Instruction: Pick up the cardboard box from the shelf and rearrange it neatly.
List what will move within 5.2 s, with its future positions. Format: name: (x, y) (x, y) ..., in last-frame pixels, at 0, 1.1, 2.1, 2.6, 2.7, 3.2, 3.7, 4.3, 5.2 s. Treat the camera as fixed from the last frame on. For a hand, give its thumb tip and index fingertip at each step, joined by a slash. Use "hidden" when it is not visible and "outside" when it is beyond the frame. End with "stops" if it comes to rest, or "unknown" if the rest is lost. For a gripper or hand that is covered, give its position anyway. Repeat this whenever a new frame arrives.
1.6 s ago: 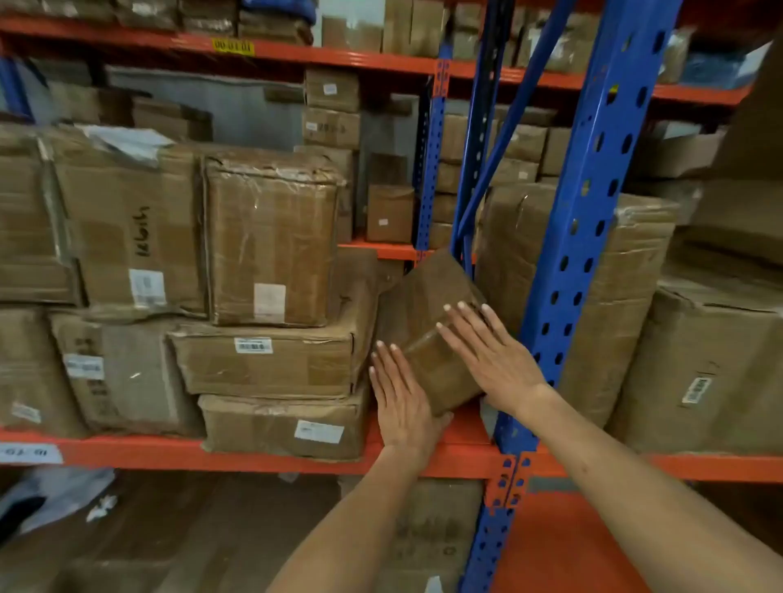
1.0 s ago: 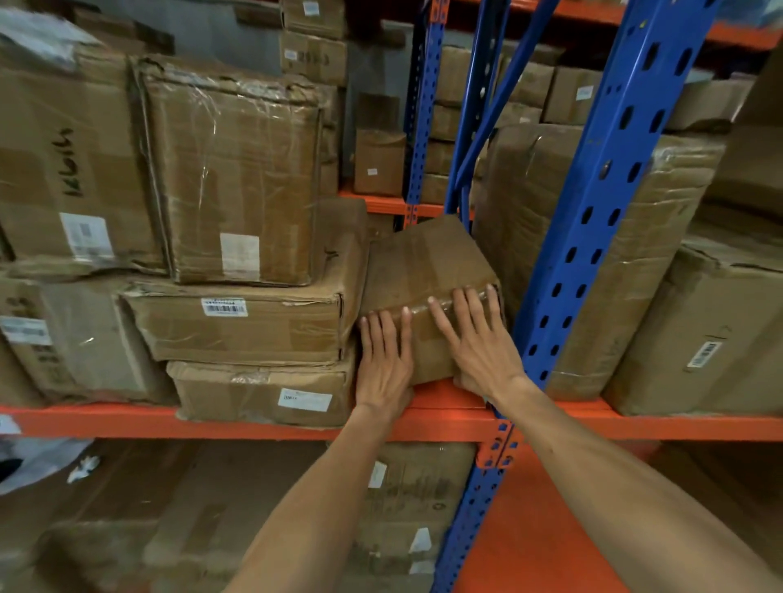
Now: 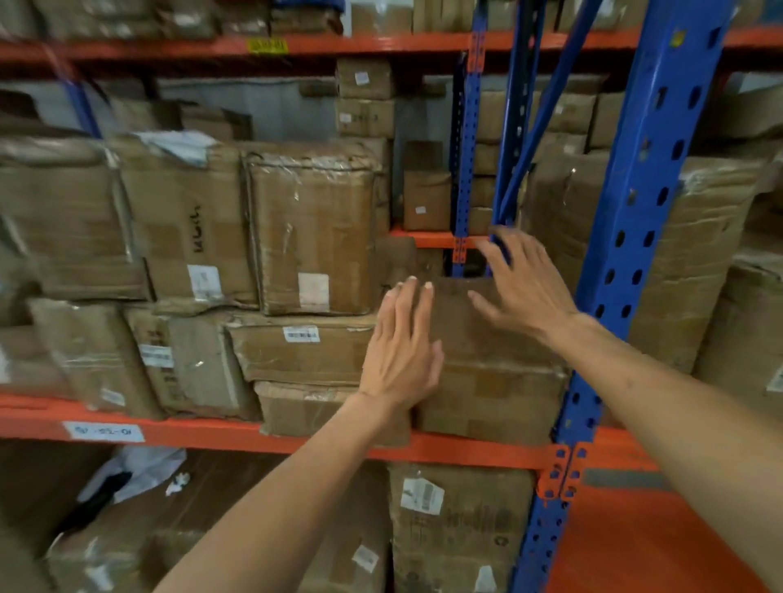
glossy taped cardboard box with white label: (313, 232) (362, 216) (494, 291) (492, 322) stops
cardboard box marked 'lebih': (190, 223) (190, 223) (190, 223) (190, 223) (190, 223) (201, 219) (216, 222) (344, 172) (501, 207)
left hand: (435, 340)/(418, 283) (394, 298)/(329, 207) (464, 360)/(475, 260) (338, 281)/(216, 246) (300, 272)/(163, 249) (268, 281)/(140, 260) (265, 291)/(148, 251) (333, 271)/(288, 150) (457, 242)/(492, 145)
right hand: (473, 295)/(482, 241) (402, 207)/(342, 156) (521, 367)/(536, 259) (418, 317)/(417, 210) (377, 305)/(343, 196) (207, 199)/(108, 190) (227, 210)/(126, 202) (403, 231)/(337, 96) (525, 269)/(552, 130)

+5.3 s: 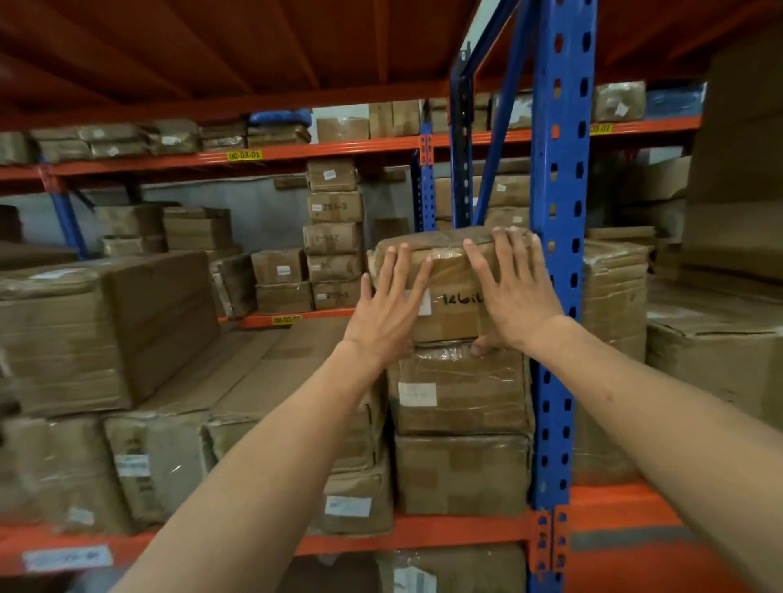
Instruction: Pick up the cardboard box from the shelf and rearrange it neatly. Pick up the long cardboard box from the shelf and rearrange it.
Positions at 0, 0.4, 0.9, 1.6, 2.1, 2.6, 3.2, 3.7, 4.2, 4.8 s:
cardboard box marked 'lebih': (453, 291) (476, 284) stops
creased cardboard box: (98, 333) (98, 333) (75, 330) (156, 314) (323, 344) (317, 343) (431, 320) stops
long flat cardboard box: (34, 257) (34, 257) (34, 257) (34, 257) (34, 257) (34, 257) (34, 257) (34, 257) outside outside
left hand: (416, 342)/(423, 255) (227, 352)/(131, 296) (116, 372)/outside (172, 376)/(101, 294) (285, 407)/(302, 320) (282, 412)/(298, 320) (72, 348)/(8, 279) outside outside outside
right hand: (465, 348)/(476, 234) (293, 341)/(279, 236) (113, 316)/(3, 308) (198, 318)/(124, 266) (337, 413)/(335, 316) (331, 416)/(330, 316) (122, 340)/(133, 278) (13, 298)/(54, 270) (27, 252)/(70, 253) (26, 255)/(36, 263)

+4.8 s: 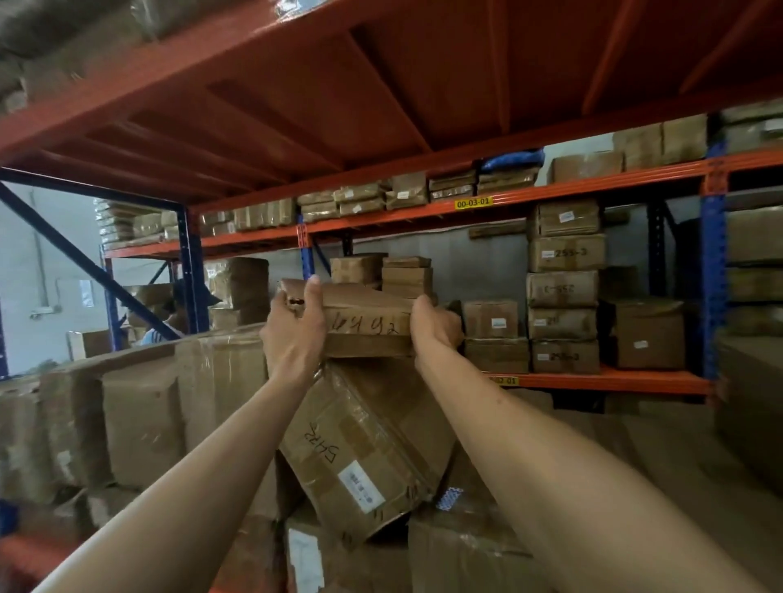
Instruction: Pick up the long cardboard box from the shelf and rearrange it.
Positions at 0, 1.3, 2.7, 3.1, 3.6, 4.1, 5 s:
long flat cardboard box: (357, 320) outside hidden outside stops
cardboard box with handwritten number and barcode label: (365, 443) (365, 443) (347, 419) (369, 411) (464, 387) (698, 458) (674, 458)
left hand: (319, 276)/(301, 292) outside (383, 465)/(292, 488) (403, 467)/(294, 448) (463, 494)/(395, 367) outside/(762, 457) (609, 592)/(610, 432)
right hand: (419, 301)/(421, 311) outside (335, 407)/(262, 407) (377, 401)/(268, 400) (506, 435)/(397, 331) outside outside/(730, 415)

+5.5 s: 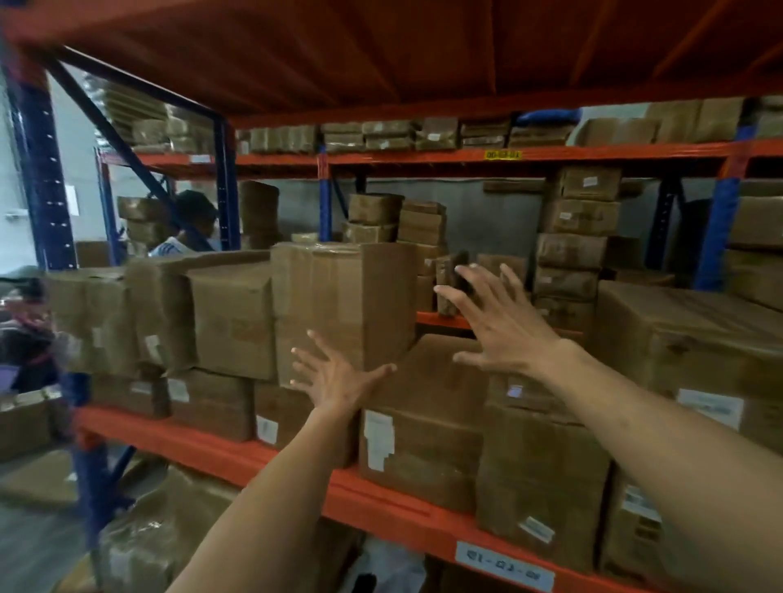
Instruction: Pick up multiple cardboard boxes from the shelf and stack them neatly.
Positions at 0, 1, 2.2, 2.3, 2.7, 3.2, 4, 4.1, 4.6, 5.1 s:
large cardboard box marked '3903': (340, 308) (347, 311) (417, 343) (416, 344) stops
cardboard box marked '1028': (232, 320) (232, 320) (232, 320) (232, 320) (232, 320) (232, 320) (251, 310) (256, 305) (267, 303) (288, 318)
left hand: (397, 364)/(305, 331) (389, 365)/(321, 309) (368, 302)/(351, 287) (364, 304)/(352, 296) (364, 304)/(348, 294) (275, 332)/(213, 316) (202, 322)/(206, 321) (210, 308)/(213, 306) (231, 279)/(233, 269) (255, 287)/(261, 278)
right hand: (454, 358)/(439, 284) (333, 284)/(352, 229) (439, 352)/(464, 308) (438, 354)/(463, 311) (437, 344)/(467, 310) (304, 307)/(321, 261) (253, 330)/(263, 262) (261, 329)/(286, 263) (262, 337)/(318, 300) (276, 351)/(334, 342)

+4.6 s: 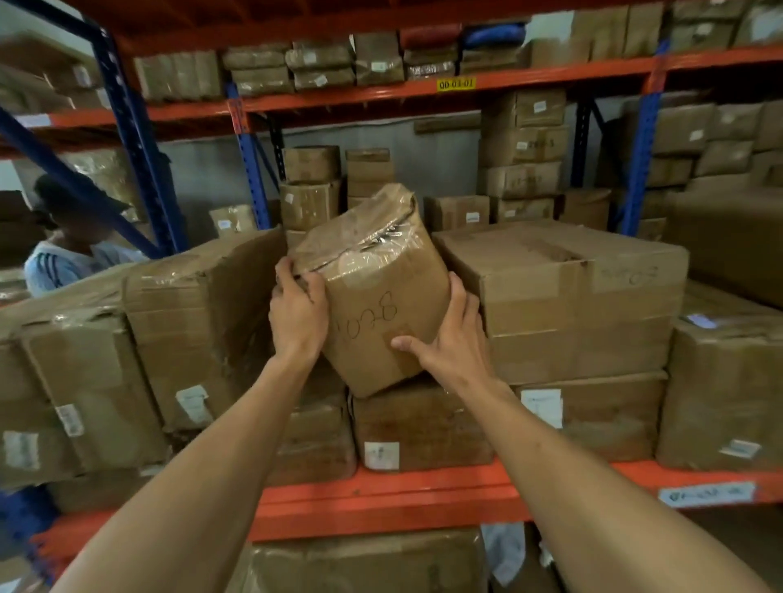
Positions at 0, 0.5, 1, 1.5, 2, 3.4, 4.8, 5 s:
cardboard box marked '1028': (373, 293) (400, 306) stops
narrow cardboard box with torn white label: (196, 336) (196, 336) (201, 326) (216, 325) (251, 355) (210, 391) stops
narrow taped cardboard box with small barcode: (92, 381) (92, 381) (92, 381) (92, 381) (92, 381) (76, 368) (218, 298) (219, 299)
left hand: (312, 270)/(291, 255) (346, 274)/(339, 260) (232, 314)/(123, 287) (261, 360)/(161, 311) (235, 435)/(264, 352) (140, 401)/(38, 406) (227, 360)/(236, 272) (230, 359)/(235, 272)
right hand: (389, 341)/(452, 271) (407, 355)/(475, 322) (273, 275)/(280, 261) (240, 331)/(160, 285) (287, 424)/(289, 354) (141, 348)/(36, 317) (265, 358)/(264, 265) (266, 354)/(263, 263)

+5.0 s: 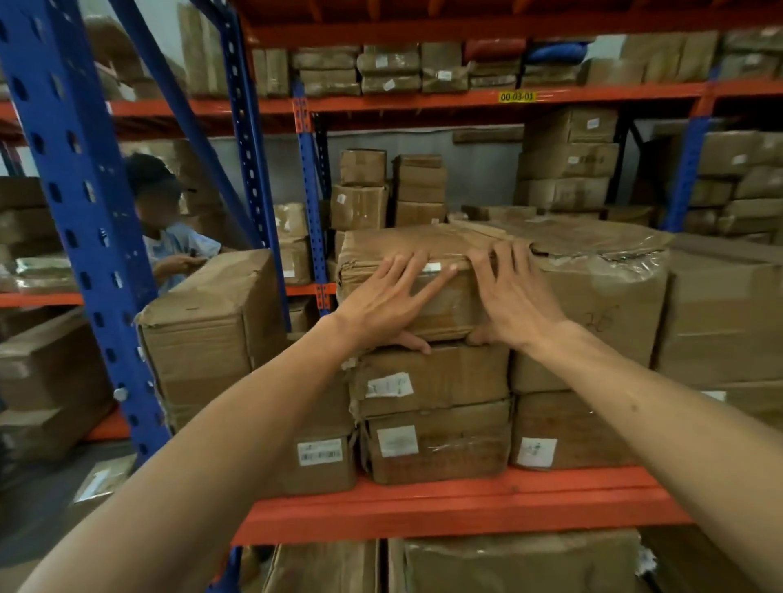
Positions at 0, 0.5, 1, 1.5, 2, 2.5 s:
narrow cardboard box with large barcode label: (214, 336) (214, 336) (214, 336) (218, 347) (259, 350) (269, 376)
left hand: (428, 348)/(443, 261) (402, 365)/(338, 265) (303, 353)/(211, 308) (275, 400)/(164, 375) (273, 438)/(246, 351) (262, 424)/(273, 388)
right hand: (469, 344)/(474, 253) (468, 343)/(471, 252) (375, 311)/(324, 231) (195, 355)/(151, 337) (301, 412)/(278, 329) (298, 474)/(315, 393)

